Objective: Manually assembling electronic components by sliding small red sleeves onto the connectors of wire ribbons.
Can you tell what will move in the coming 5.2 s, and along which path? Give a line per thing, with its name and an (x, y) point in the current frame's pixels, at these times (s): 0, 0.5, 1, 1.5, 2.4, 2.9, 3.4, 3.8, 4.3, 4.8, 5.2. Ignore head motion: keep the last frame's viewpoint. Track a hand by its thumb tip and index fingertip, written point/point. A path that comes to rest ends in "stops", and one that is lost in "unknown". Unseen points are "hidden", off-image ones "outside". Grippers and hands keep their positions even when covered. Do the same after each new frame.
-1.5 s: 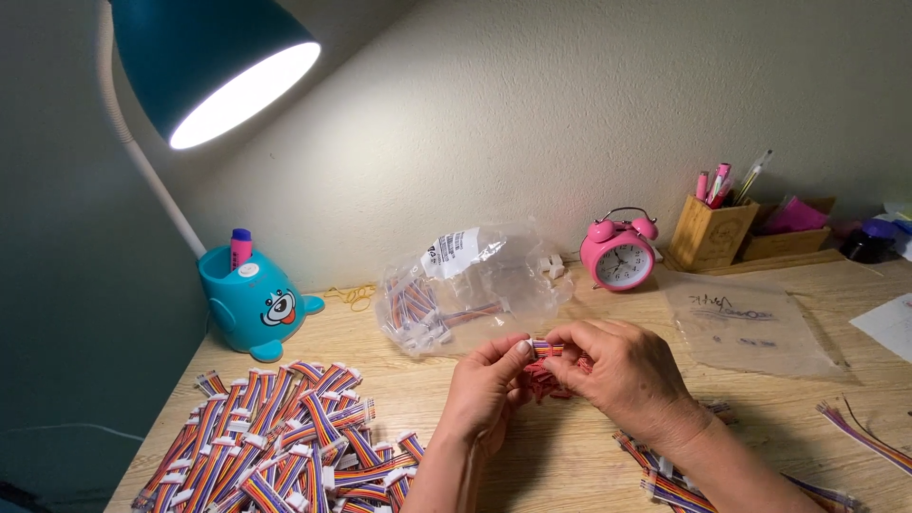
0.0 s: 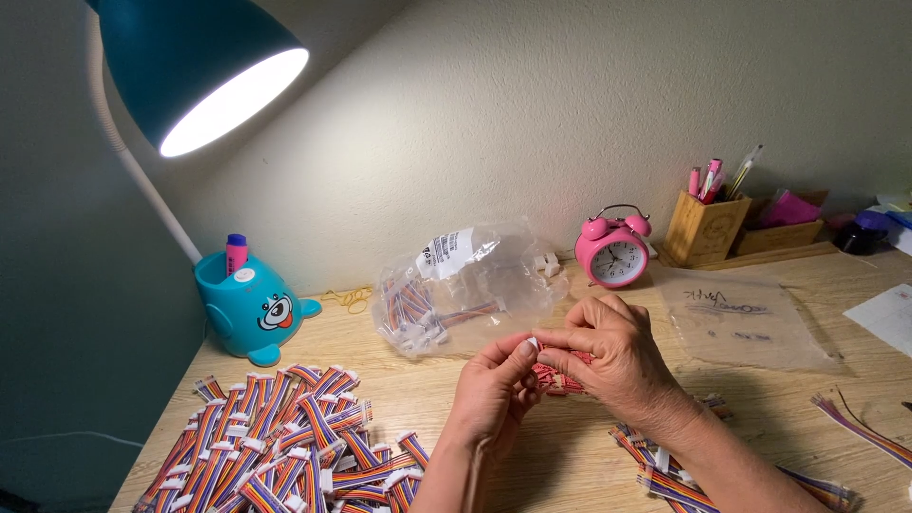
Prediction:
multicolored ribbon cable with white connector: (547, 348) (550, 348) (562, 347) (554, 349) (554, 352) (575, 366) (567, 352) (561, 337) (579, 343) (556, 349) (559, 356)
multicolored ribbon cable with white connector: hidden hidden hidden hidden hidden (636, 411) (636, 411) (623, 388) (655, 324) (583, 358) (580, 363)
left hand: (534, 346)/(535, 338) (538, 347)/(537, 343) (537, 346)/(530, 330) (535, 346)/(541, 341) (552, 353)/(550, 349) (536, 362)/(542, 347) (524, 352)/(525, 340) (523, 352)/(518, 338) (531, 342)/(530, 335) (552, 355)/(553, 337) (554, 358)/(561, 347)
right hand: (537, 351)/(529, 329) (541, 362)/(532, 343) (544, 358)/(543, 344) (540, 356)/(543, 341) (550, 354)/(549, 346) (572, 354)/(569, 307) (647, 401)/(648, 404) (597, 388)/(627, 388) (647, 334)/(628, 322) (578, 353)/(584, 370) (582, 359)/(587, 375)

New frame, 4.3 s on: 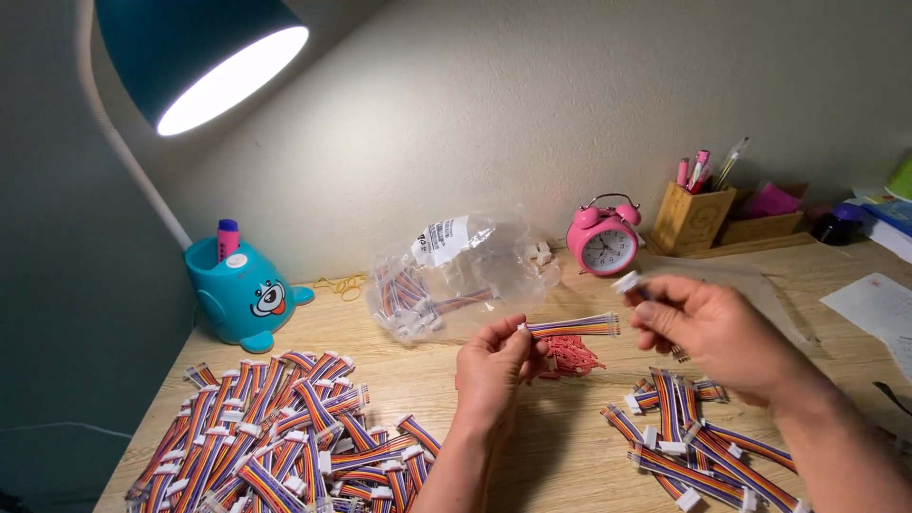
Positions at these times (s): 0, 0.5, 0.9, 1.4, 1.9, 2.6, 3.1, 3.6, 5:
multicolored ribbon cable with white connector: (571, 326) (551, 332) (553, 338) (558, 343) (559, 346) hidden hidden hidden hidden
multicolored ribbon cable with white connector: (648, 304) (579, 336) (577, 341) (584, 347) (585, 348) (590, 359) (515, 289) (525, 308) (563, 332)
left hand: (525, 326)/(524, 319) (547, 337)/(547, 320) (549, 340)/(555, 329) (558, 343)/(561, 334) (557, 347)/(559, 340) (436, 363)/(437, 345) (476, 307)/(474, 306) (492, 320)/(493, 320) (530, 333)/(535, 328)
right hand: (638, 315)/(620, 304) (572, 334)/(578, 351) (576, 340)/(581, 356) (571, 344)/(573, 360) (573, 342)/(576, 363) (555, 350)/(546, 350) (562, 350)/(557, 349) (556, 363)/(565, 362) (560, 328)/(556, 326)

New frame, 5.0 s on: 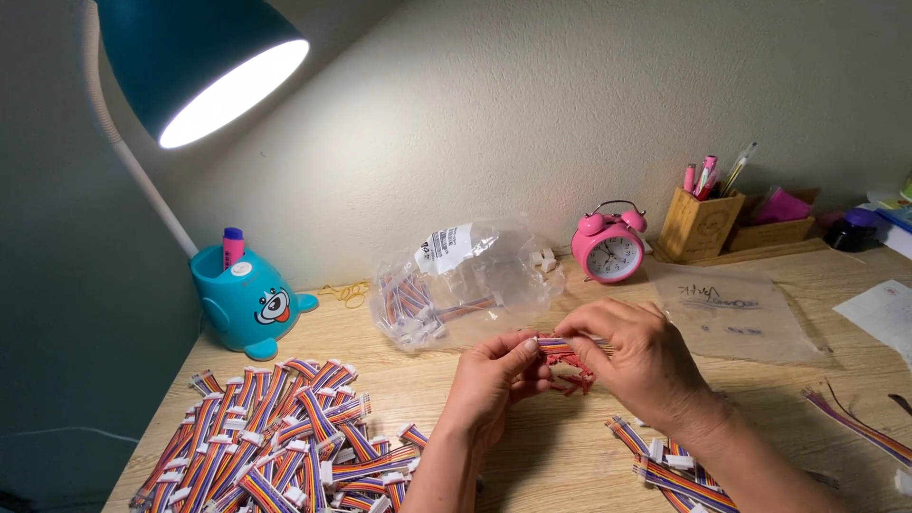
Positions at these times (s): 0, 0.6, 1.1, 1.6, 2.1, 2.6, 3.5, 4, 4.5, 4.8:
multicolored ribbon cable with white connector: (567, 345) (562, 356) (570, 350) (556, 348) (553, 349) (561, 336) (564, 321) stops
multicolored ribbon cable with white connector: (684, 487) (684, 487) (684, 487) (684, 487) (684, 487) (684, 487) (684, 487) (697, 486) (693, 431) (697, 389)
left hand: (535, 344)/(540, 338) (545, 346)/(552, 343) (549, 351)/(549, 344) (546, 345)/(553, 339) (546, 347)/(552, 341) (540, 345)/(539, 337) (523, 337)/(525, 329) stops
right hand: (565, 340)/(562, 337) (553, 358)/(556, 355) (560, 362)/(550, 306) (553, 352)/(543, 313) (550, 353)/(543, 312) (561, 344)/(552, 303) (637, 427)/(645, 440) outside/(743, 503) (757, 443)/(737, 444) (756, 407)/(737, 380)

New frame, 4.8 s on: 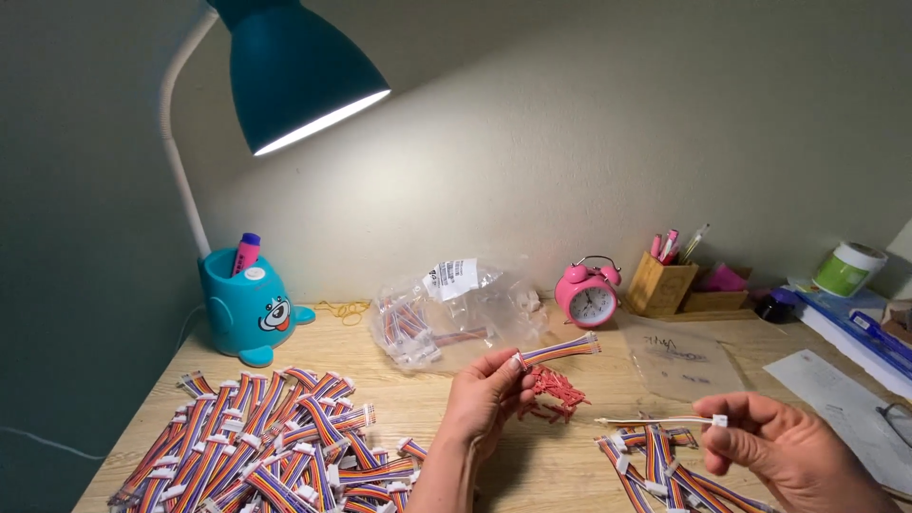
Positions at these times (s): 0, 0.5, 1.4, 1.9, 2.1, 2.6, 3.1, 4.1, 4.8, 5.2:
multicolored ribbon cable with white connector: (557, 351) (563, 358) (543, 373) (539, 373) (535, 375) (537, 372) (546, 374) hidden (389, 478) (389, 478)
multicolored ribbon cable with white connector: (663, 420) (615, 381) (580, 369) (560, 374) (554, 376) (558, 373) (574, 372) (595, 392) (536, 352) (543, 353)
left hand: (518, 362)/(518, 355) (525, 365)/(524, 359) (532, 372)/(535, 367) (533, 373)/(537, 368) (535, 375)/(539, 371) (538, 373)/(541, 367) (541, 374)/(549, 372) (461, 374)/(464, 366) (496, 358)/(493, 356) (502, 364)/(504, 354)
right hand: (710, 436)/(695, 414) (645, 324)/(623, 341) (564, 372)/(563, 393) (563, 372)/(569, 385) (555, 375)/(563, 383) (555, 376)/(559, 388) (574, 375)/(579, 388) (567, 388)/(556, 384) (565, 416)/(564, 410) (570, 394)/(570, 397)

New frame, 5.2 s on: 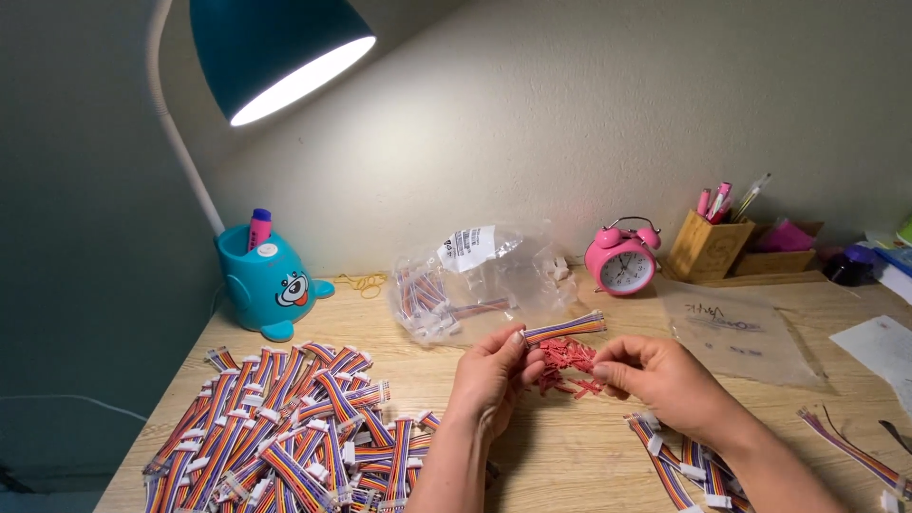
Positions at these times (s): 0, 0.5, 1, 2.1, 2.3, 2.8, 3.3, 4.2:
multicolored ribbon cable with white connector: (563, 328) (572, 329) (557, 347) (584, 355) (585, 360) (581, 360) (576, 357) (568, 353)
left hand: (521, 338)/(524, 327) (535, 344)/(537, 337) (552, 342)/(555, 343) (555, 358)/(558, 347) (554, 356)/(545, 339) (555, 357)/(546, 342) (549, 354)/(541, 337) (549, 350)/(544, 332)
right hand: (595, 370)/(594, 374) (564, 346)/(556, 332) (561, 344)/(556, 336) (562, 366)/(571, 349) (560, 375)/(570, 356) (555, 373)/(564, 357) (553, 366)/(557, 355) (558, 360)/(553, 348)

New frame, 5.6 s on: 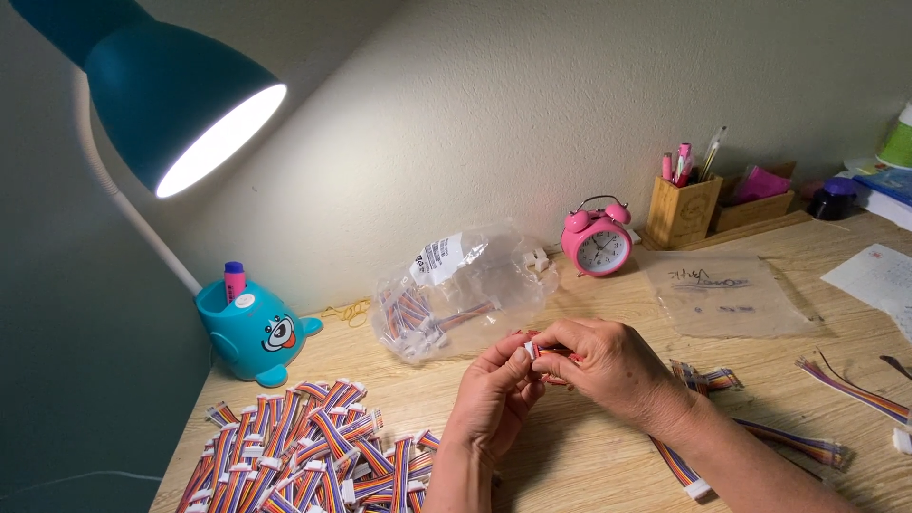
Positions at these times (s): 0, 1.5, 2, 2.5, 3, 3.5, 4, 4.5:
multicolored ribbon cable with white connector: (546, 351) (545, 353) (546, 351) (550, 355) (571, 353) (567, 335) (568, 337) (572, 342)
multicolored ribbon cable with white connector: hidden hidden hidden hidden hidden (673, 428) (710, 399) (711, 382)
left hand: (529, 352)/(530, 337) (534, 353)/(538, 341) (536, 350)/(539, 342) (548, 357)/(547, 350) (532, 349)/(534, 342) (523, 342)/(520, 334) (522, 342)/(524, 336) (529, 343)/(529, 335)
right hand: (536, 359)/(536, 350) (538, 360)/(540, 350) (542, 361)/(548, 350) (551, 362)/(562, 362) (583, 332)/(584, 312) (657, 430)/(668, 425) (696, 364)/(716, 384) (681, 339)/(681, 367)

